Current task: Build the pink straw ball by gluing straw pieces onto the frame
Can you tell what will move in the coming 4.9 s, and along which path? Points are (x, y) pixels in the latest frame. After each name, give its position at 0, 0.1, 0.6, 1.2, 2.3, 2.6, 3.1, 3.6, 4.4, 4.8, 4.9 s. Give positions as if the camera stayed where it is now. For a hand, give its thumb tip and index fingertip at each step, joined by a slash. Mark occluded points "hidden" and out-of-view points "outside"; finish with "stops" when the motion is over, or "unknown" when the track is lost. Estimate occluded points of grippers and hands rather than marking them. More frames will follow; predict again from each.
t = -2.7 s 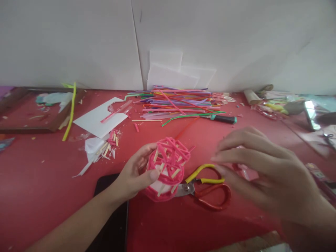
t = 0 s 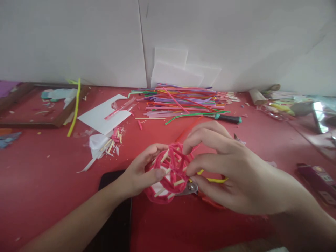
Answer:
pink straw ball frame: (169, 173) (168, 172) (171, 167) (174, 168) (174, 163) (174, 162) (174, 162) (174, 161) (174, 160) (174, 154) (175, 153)
left hand: (166, 172)/(173, 151) (166, 171)/(173, 151) (163, 167)/(170, 148) (167, 174)/(174, 151) (174, 180)/(164, 146) (167, 170)/(166, 155) (155, 165)/(164, 160) (155, 146)/(153, 166) (164, 159)/(153, 148) (172, 165)/(162, 138) (168, 163)/(159, 133)
right hand: (195, 172)/(191, 182) (194, 171)/(190, 181) (193, 173)/(187, 167) (194, 170)/(188, 171) (190, 161)/(185, 157) (188, 161)/(183, 158) (190, 157)/(187, 155) (188, 149)/(193, 166) (191, 156)/(187, 160) (189, 162)/(187, 167) (192, 163)/(189, 167)

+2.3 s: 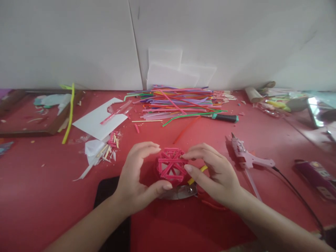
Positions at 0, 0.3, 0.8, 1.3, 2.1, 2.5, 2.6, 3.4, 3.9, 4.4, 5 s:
pink straw ball frame: (171, 167) (172, 167) (172, 166) (172, 165) (172, 164) (172, 158) stops
left hand: (172, 185)/(161, 151) (164, 175)/(164, 159) (153, 170)/(161, 165) (152, 150)/(151, 171) (161, 163)/(150, 152) (170, 169)/(159, 141) (166, 166)/(156, 136) (168, 169)/(165, 138) (168, 168)/(166, 139) (167, 171)/(160, 140) (160, 169)/(172, 169)
right hand: (187, 164)/(183, 160) (186, 164)/(181, 162) (187, 160)/(184, 158) (185, 153)/(191, 169) (188, 159)/(185, 163) (187, 165)/(185, 170) (190, 166)/(188, 170) (185, 164)/(179, 166) (184, 165)/(179, 166) (187, 165)/(181, 164) (192, 162)/(188, 164)

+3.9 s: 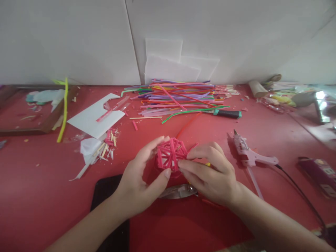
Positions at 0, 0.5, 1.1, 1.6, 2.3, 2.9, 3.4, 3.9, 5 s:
pink hot glue gun: (247, 153) (247, 153) (247, 153) (247, 153) (247, 153) (247, 153) (247, 153) (247, 153) (267, 173)
left hand: (167, 168)/(165, 138) (166, 172)/(158, 139) (159, 169)/(171, 170) (162, 170)/(171, 171) (176, 175)/(158, 140) (179, 184)/(170, 151) (178, 192)/(173, 153) (178, 192)/(173, 155) (180, 209)/(167, 164)
right hand: (184, 165)/(179, 166) (187, 166)/(181, 165) (192, 162)/(188, 164) (193, 163)/(189, 165) (180, 174)/(181, 163) (185, 169)/(180, 165) (186, 168)/(179, 166) (187, 168)/(179, 166) (259, 177)/(253, 169)

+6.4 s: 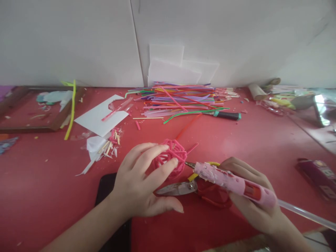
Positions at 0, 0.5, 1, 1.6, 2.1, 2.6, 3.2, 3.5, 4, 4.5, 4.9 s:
pink straw ball frame: (171, 158) (171, 159) (170, 159) (171, 159) (171, 159) (171, 158) (170, 159) (169, 159) (165, 156) (175, 170) (174, 157)
pink hot glue gun: (234, 183) (233, 184) (234, 185) (242, 185) (246, 182) (254, 164) (247, 155) stops
left hand: (185, 213)/(174, 163) (186, 212)/(175, 161) (186, 212)/(174, 161) (185, 218)/(176, 158) (185, 220)/(176, 159) (185, 214)/(175, 158) (184, 199)/(175, 156) (178, 175)/(155, 141) (170, 167)/(162, 142) (172, 177)/(174, 148) (162, 162)/(155, 134)
right hand: (230, 187)/(221, 186) (229, 188)/(223, 190) (229, 188)/(223, 189) (234, 187)/(231, 190) (237, 185)/(235, 190) (247, 172)/(242, 162) (250, 147)/(238, 139) (193, 159)/(174, 139) (185, 160)/(170, 151) (185, 154)/(181, 158) (186, 145)/(187, 157)

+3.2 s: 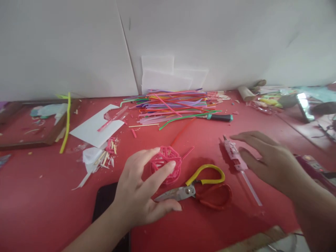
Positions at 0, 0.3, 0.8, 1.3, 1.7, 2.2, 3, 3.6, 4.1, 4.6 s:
pink straw ball frame: (166, 165) (166, 165) (162, 163) (171, 176) (170, 164) (164, 159) (165, 159) (166, 161) stops
pink hot glue gun: (236, 155) (236, 155) (236, 155) (236, 155) (236, 155) (236, 155) (236, 155) (236, 155) (257, 149) (222, 168)
left hand: (182, 205)/(170, 162) (176, 180)/(151, 148) (168, 173)/(158, 149) (169, 183)/(169, 154) (159, 169)/(151, 142) (162, 179)/(151, 148) (153, 163)/(161, 153) (168, 154)/(170, 159) (167, 155)/(171, 161) (169, 153)/(168, 161)
right hand: (243, 148)/(230, 141) (189, 164)/(169, 145) (182, 165)/(167, 157) (180, 159)/(176, 163) (181, 150)/(183, 162) (187, 159)/(185, 163) (183, 160)/(175, 155) (256, 160)/(251, 140) (247, 151)/(246, 152) (210, 171)/(208, 170)

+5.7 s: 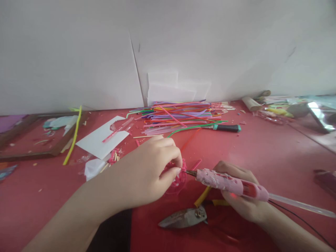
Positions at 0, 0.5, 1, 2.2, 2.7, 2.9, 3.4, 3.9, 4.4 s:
pink hot glue gun: (232, 184) (232, 183) (232, 184) (241, 183) (244, 185) (245, 183) (253, 169) (252, 168) (250, 177)
left hand: (175, 166)/(176, 174) (174, 166)/(174, 174) (175, 166)/(174, 174) (173, 161)/(173, 160) (174, 161)/(174, 150) (174, 154)/(174, 145) (165, 192)/(167, 150) (175, 197)/(165, 158) (183, 192)/(173, 149)
right hand: (220, 186)/(218, 187) (220, 186)/(221, 190) (221, 186)/(225, 190) (232, 185)/(230, 183) (236, 186)/(232, 182) (235, 186)/(233, 182) (237, 169)/(233, 167) (235, 171)/(233, 168) unknown

